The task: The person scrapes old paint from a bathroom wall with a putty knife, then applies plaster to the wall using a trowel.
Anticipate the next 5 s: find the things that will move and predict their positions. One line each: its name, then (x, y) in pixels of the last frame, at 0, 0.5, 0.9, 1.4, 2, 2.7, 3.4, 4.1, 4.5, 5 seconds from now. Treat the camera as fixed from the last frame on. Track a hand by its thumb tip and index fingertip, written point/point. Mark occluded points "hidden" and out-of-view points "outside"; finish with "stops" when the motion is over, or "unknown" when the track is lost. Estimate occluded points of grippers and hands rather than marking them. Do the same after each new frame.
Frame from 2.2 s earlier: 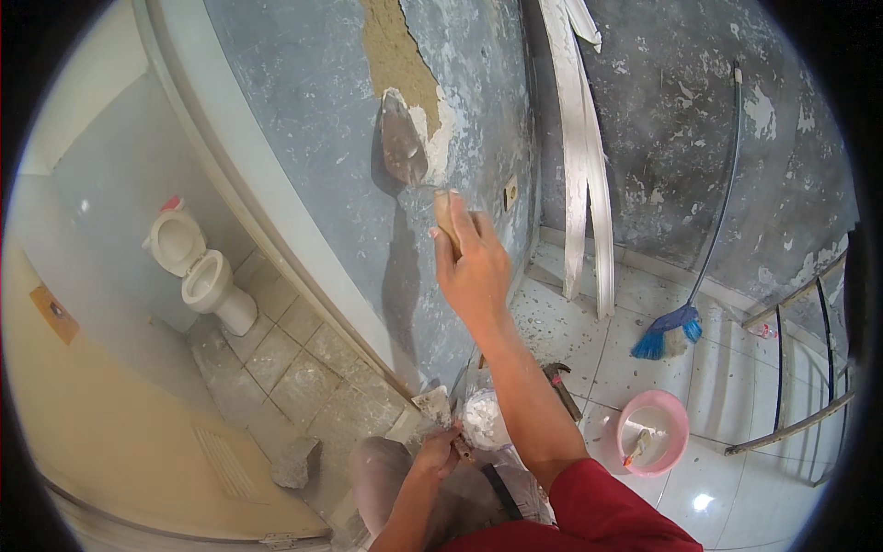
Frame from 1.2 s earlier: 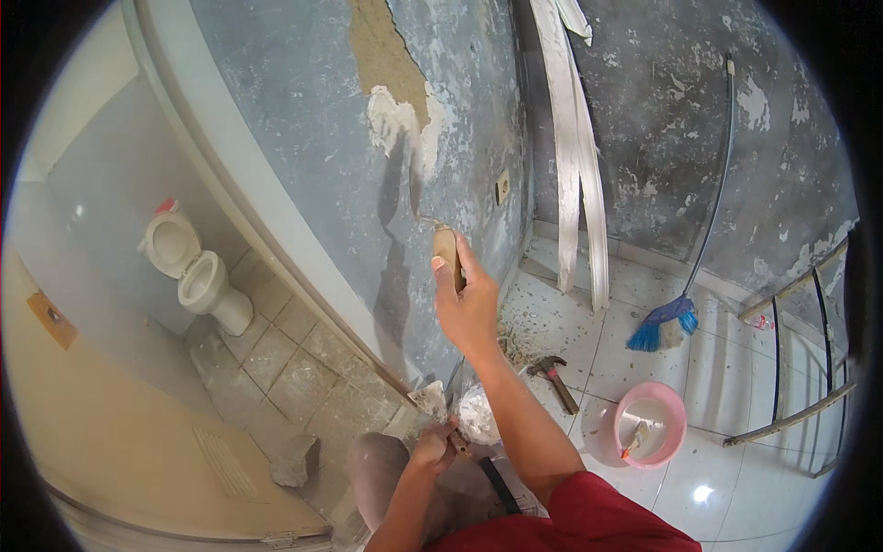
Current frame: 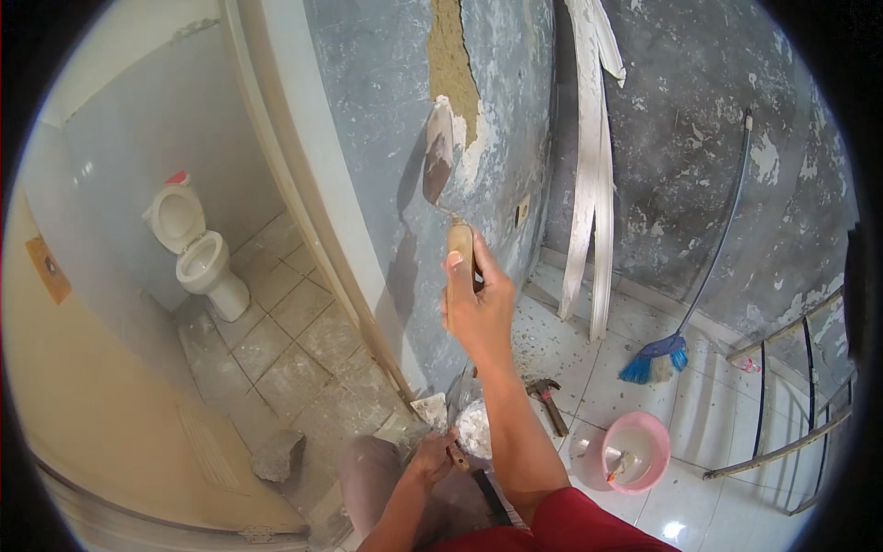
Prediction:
pointed trowel with wooden handle: (439, 182) (451, 177) (460, 181) (452, 152) (441, 154) (420, 140) (433, 190) (456, 227) (448, 220) (425, 153)
right hand: (454, 256)/(467, 235) (469, 242)/(479, 222) (474, 250)/(477, 233) (460, 219)/(464, 201) (465, 228)/(457, 206) (437, 221)/(458, 180) (457, 268)/(475, 231) (467, 284)/(490, 251) (463, 285)/(479, 257) (444, 238)/(456, 213)

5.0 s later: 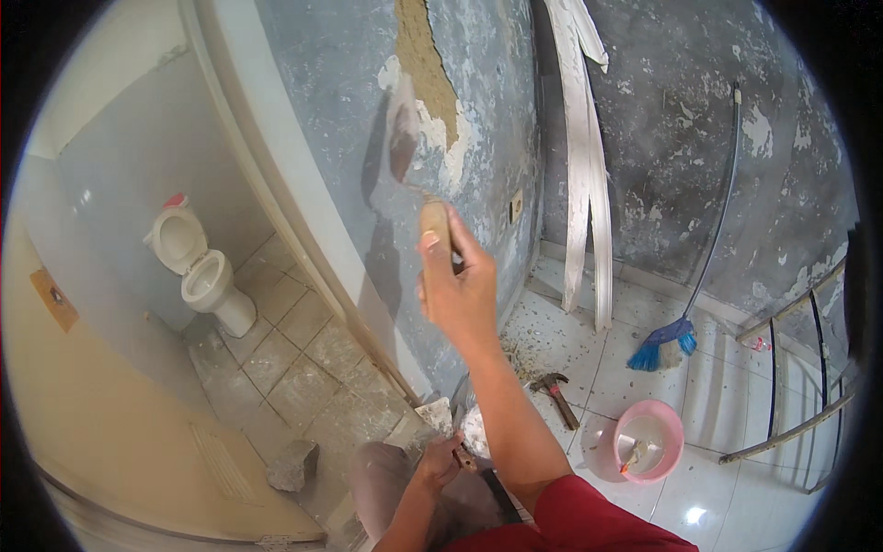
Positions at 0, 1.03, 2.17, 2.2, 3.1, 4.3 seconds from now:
pointed trowel with wooden handle: (403, 157) (420, 127) (595, 428) (592, 429) (539, 403) (511, 390)
putty knife: (440, 420) (465, 416) (522, 415) (525, 417) (522, 424) (492, 403)
pink plastic basin: (647, 442) (647, 442) (647, 442) (647, 442) (647, 442) (626, 425)
left hand: (462, 433)/(468, 439) (485, 427)/(488, 432) (530, 426)/(534, 430) (533, 429)/(536, 434) (538, 433)/(521, 441) (503, 419)/(491, 426)
right hand: (427, 240)/(439, 214) (461, 198)/(458, 173) (594, 460)/(589, 456) (590, 463)/(584, 459) (545, 446)/(542, 441) (637, 462)/(633, 457)

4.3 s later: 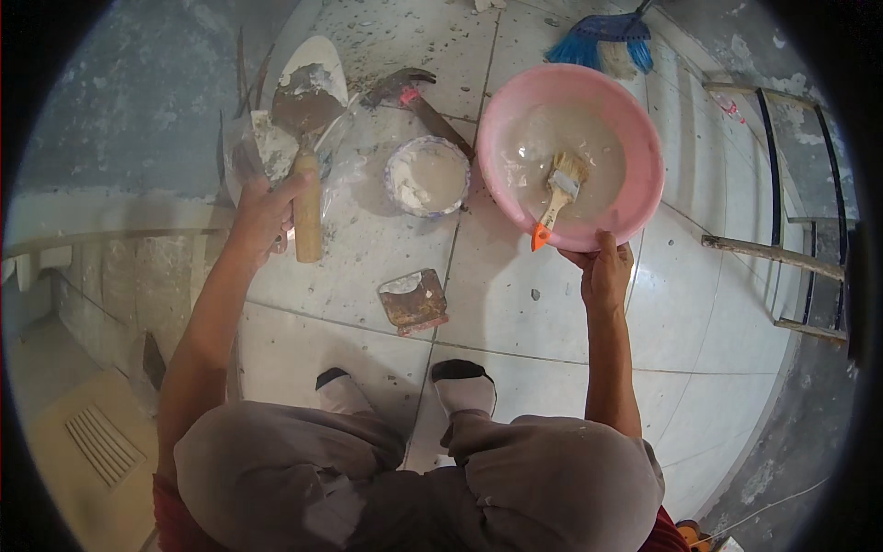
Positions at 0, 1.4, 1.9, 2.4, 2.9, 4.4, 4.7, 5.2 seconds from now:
pointed trowel with wooden handle: (308, 116) (312, 112) (339, 116) (387, 123) (439, 121) (368, 123) (392, 133) (399, 168)
putty knife: (276, 155) (280, 154) (300, 154) (353, 172) (390, 179) (428, 161) (424, 145) (458, 94)
pink plastic basin: (570, 156) (534, 137) (571, 167) (587, 174) stops
left hand: (307, 177)/(293, 198) (313, 174)/(301, 194) (332, 179)/(333, 200) (394, 193)/(374, 214) (393, 188)/(351, 171) (376, 199)/(372, 205) (391, 220)/(375, 219) (373, 234)/(352, 214)
right hand: (603, 229)/(590, 216) (586, 206)/(577, 197) (600, 233)/(589, 220) (522, 284)/(510, 285) (423, 247)/(428, 222) (467, 224)/(458, 174) (453, 216)/(440, 171) (473, 164)/(468, 117)

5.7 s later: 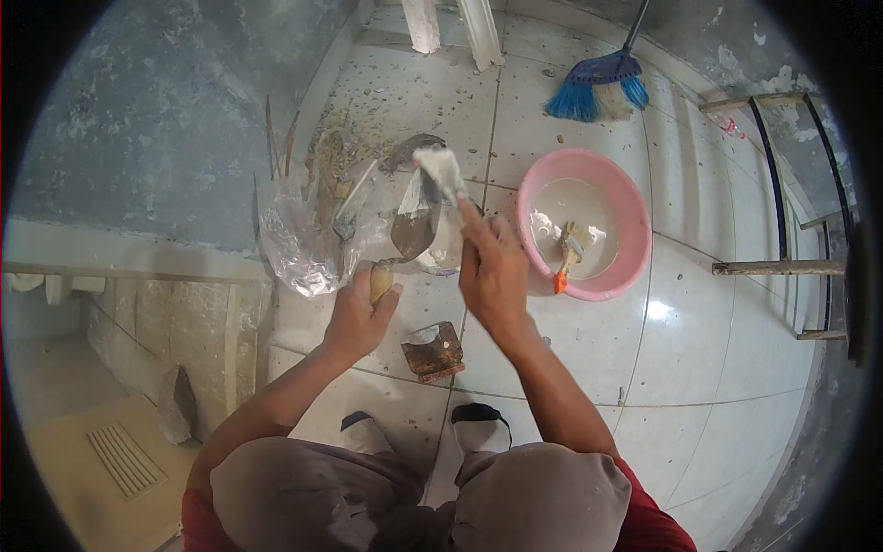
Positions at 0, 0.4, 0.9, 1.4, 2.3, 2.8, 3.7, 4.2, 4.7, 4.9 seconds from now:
pointed trowel with wooden handle: (413, 232) (395, 204) (415, 225) (304, 153) (181, 92) (173, 150) (115, 381) (95, 400) (98, 395) (87, 388)
putty knife: (447, 179) (474, 236) (456, 206) (414, 42) (226, 67) hidden hidden hidden hidden hidden
left hand: (398, 291)/(380, 273) (368, 269)/(348, 245) (390, 295)/(373, 271) (279, 245)/(255, 223) (176, 204)/(145, 176) (179, 272)/(146, 249) (156, 449)/(147, 450) (133, 454)/(132, 458) (133, 449)/(133, 453) (122, 444)/(124, 449)
right hand: (470, 240)/(462, 201) (497, 294)/(486, 256) (477, 266)/(466, 228) (460, 110)/(439, 49) (270, 131)/(242, 82) unknown

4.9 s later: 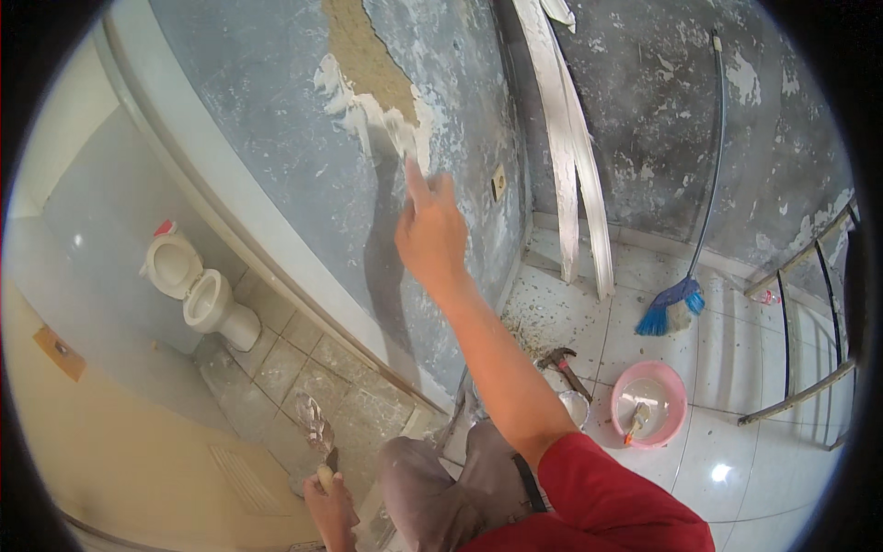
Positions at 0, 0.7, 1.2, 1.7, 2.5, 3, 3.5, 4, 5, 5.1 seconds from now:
pointed trowel with wooden handle: (317, 433) (307, 438) (311, 441) (311, 439) (373, 411) (444, 387) (458, 392) (489, 391) (497, 343) (495, 341)
putty knife: (404, 144) (431, 207) (408, 205) (375, 143) (402, 138) (512, 324) (491, 355) (530, 364) (530, 379) (526, 376)
left hand: (335, 477)/(328, 480) (330, 481)/(322, 484) (328, 483)/(321, 485) (331, 483)/(322, 486) (368, 477)/(363, 474) (412, 459)/(412, 451) (432, 442)/(434, 434) (459, 430)/(460, 424) (508, 419)/(486, 402) (500, 420)/(479, 403)
right hand: (412, 210)/(412, 166) (442, 254)/(442, 227) (434, 224)/(426, 210) (404, 164)/(397, 152) (436, 176)/(428, 158) (522, 372)/(521, 345) (533, 371)/(509, 363) (573, 378)/(548, 369) (549, 411)/(542, 391) (548, 410)/(538, 391)

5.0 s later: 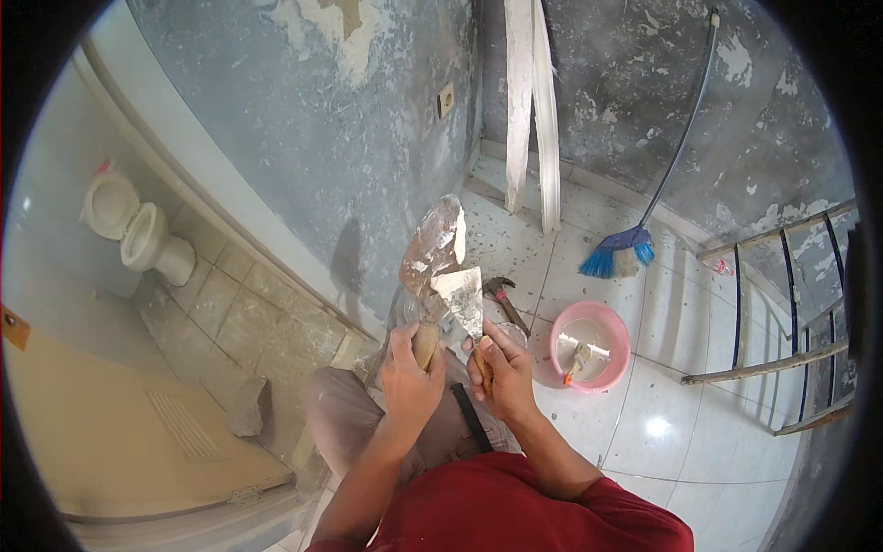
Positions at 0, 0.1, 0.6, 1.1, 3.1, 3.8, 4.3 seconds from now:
pointed trowel with wooden handle: (429, 259) (427, 257) (411, 295) (325, 302) (231, 405) (234, 403) (229, 411)
putty knife: (465, 302) (460, 299) (455, 309) (480, 213) (375, 51) (349, 118) (375, 116)
left hand: (439, 346)/(415, 326) (431, 346)/(408, 326) (379, 355)/(371, 341) (319, 366)/(302, 349) (265, 430)/(253, 432) (270, 427)/(259, 429) (262, 435)/(255, 437)
right hand: (486, 339)/(478, 317) (485, 338)/(474, 317) (498, 328)/(475, 309) (526, 252)/(498, 227) (391, 82)/(389, 57) (360, 160)/(357, 137) (401, 131)/(384, 131)

